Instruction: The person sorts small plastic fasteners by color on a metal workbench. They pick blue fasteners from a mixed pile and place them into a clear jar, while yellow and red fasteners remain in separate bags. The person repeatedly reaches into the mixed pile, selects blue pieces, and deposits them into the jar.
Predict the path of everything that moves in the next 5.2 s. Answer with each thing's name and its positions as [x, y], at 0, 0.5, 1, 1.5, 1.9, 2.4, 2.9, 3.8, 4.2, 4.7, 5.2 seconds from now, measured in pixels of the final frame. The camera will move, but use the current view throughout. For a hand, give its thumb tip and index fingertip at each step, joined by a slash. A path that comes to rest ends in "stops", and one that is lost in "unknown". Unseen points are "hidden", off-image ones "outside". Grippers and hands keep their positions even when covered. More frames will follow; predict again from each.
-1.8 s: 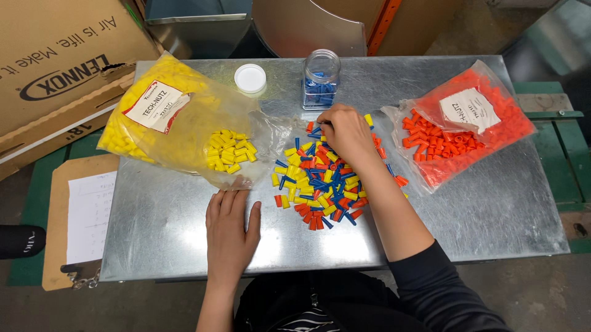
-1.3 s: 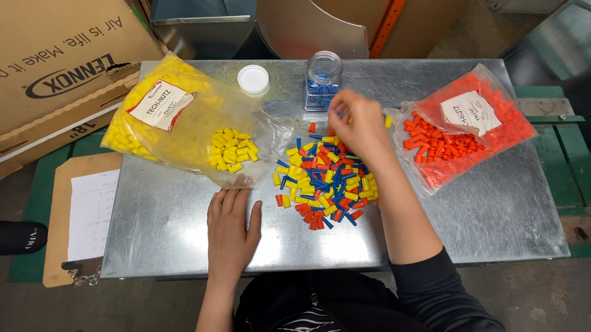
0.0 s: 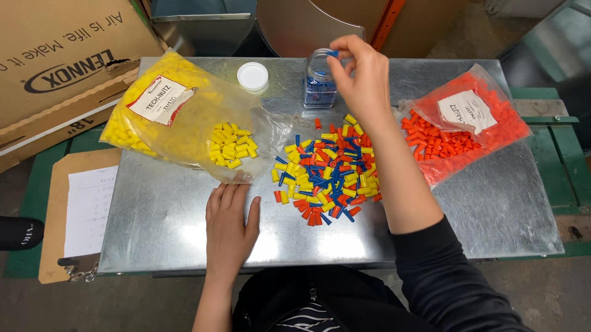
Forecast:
right hand: [334, 61]/[334, 56] [394, 120]/[383, 112] [397, 125]/[384, 116] [384, 131]/[381, 117] [261, 146]/[258, 131] [351, 120]/[354, 115] [246, 141]/[249, 127] [408, 156]/[406, 149] [402, 134]/[399, 134] [385, 129]/[382, 120] [386, 138]/[381, 128]

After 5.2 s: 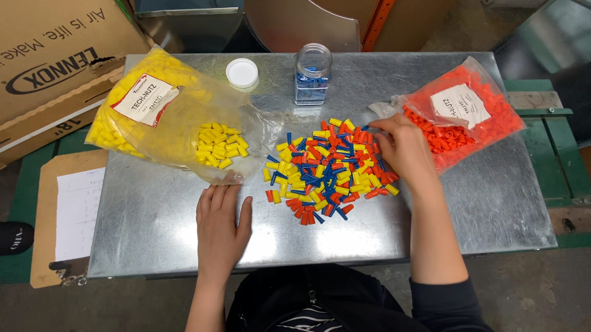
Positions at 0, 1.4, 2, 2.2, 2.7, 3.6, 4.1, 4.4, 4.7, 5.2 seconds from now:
right hand: [378, 136]/[373, 126] [343, 139]/[343, 132] [334, 63]/[328, 50] [368, 114]/[364, 110] [365, 138]/[362, 133] [375, 138]/[377, 132] [435, 125]/[447, 118] [378, 155]/[385, 146] [381, 151]/[388, 140] [434, 129]/[446, 120]

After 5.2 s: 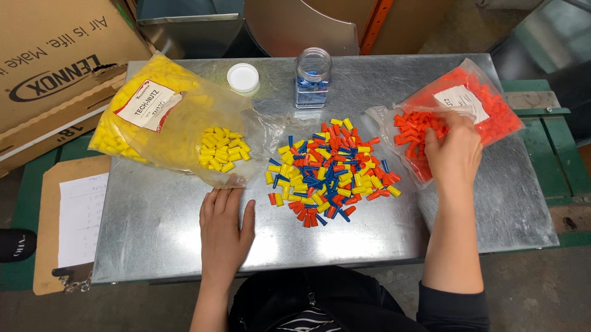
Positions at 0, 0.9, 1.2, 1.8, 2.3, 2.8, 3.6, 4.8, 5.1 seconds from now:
red wire nut: hidden hidden hidden [368, 113] [333, 66] hidden hidden hidden hidden
blue plastic anchor: [385, 166] [385, 166] [385, 166] [385, 166] [385, 166] [385, 166] [371, 97] hidden hidden
right hand: [433, 129]/[445, 120] [421, 133]/[419, 130] [393, 163]/[405, 169] [368, 126]/[368, 107] [336, 74]/[341, 55] [452, 123]/[447, 104] [366, 106]/[369, 97] [231, 148]/[234, 129] [325, 118]/[318, 112]

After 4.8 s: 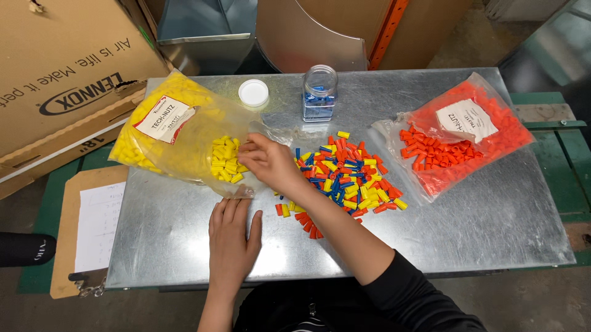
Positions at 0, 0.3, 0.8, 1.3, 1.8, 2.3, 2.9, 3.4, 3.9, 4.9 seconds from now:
blue plastic anchor: hidden hidden hidden hidden hidden [312, 154] [323, 91] hidden hidden hidden
blue plastic anchor: [297, 153] [297, 153] [297, 153] [297, 153] [297, 153] [297, 153] [297, 153] [308, 130] [321, 102] hidden
red wire nut: hidden hidden hidden hidden hidden hidden [328, 141] [328, 141] [328, 141] [420, 142]
right hand: [241, 162]/[244, 143] [332, 133]/[326, 127] [344, 135]/[340, 128] [267, 149]/[258, 140] [324, 144]/[315, 147] [324, 146]/[310, 149] [334, 96]/[326, 97] [305, 149]/[291, 156] [324, 108]/[321, 112] [423, 158]/[413, 152]

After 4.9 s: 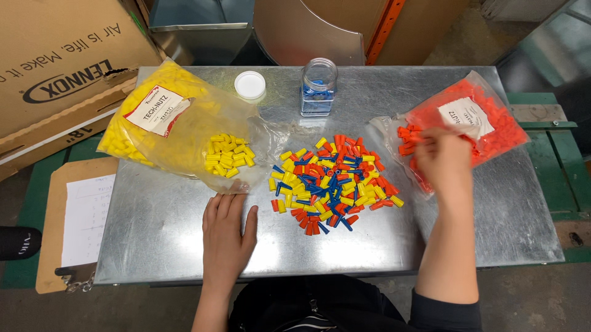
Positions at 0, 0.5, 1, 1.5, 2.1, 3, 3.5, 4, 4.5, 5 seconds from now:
yellow wire nut: [397, 200] [397, 200] [397, 200] [397, 200] [397, 200] [397, 200] [397, 200] [397, 200] [394, 202] [287, 158]
right hand: [420, 153]/[410, 147] [350, 145]/[345, 133] [336, 141]/[330, 138] [343, 141]/[331, 134] [455, 144]/[455, 126] [453, 145]/[448, 136] [379, 157]/[373, 148] [439, 144]/[441, 137] [392, 218]/[394, 197] [295, 170]/[297, 151]

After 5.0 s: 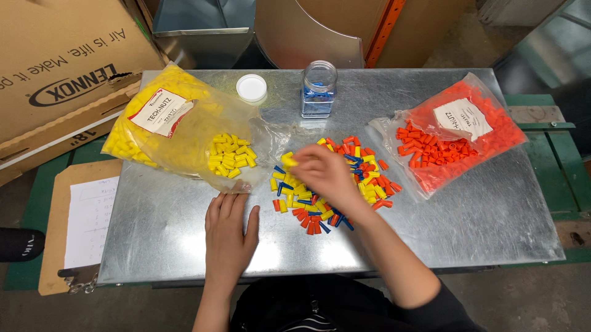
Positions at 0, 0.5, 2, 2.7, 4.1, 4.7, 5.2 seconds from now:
right hand: [296, 172]/[299, 153] [262, 149]/[258, 139] [279, 148]/[274, 141] [290, 153]/[288, 151] [303, 153]/[305, 150] [321, 95]/[318, 91] [330, 142]/[326, 138]

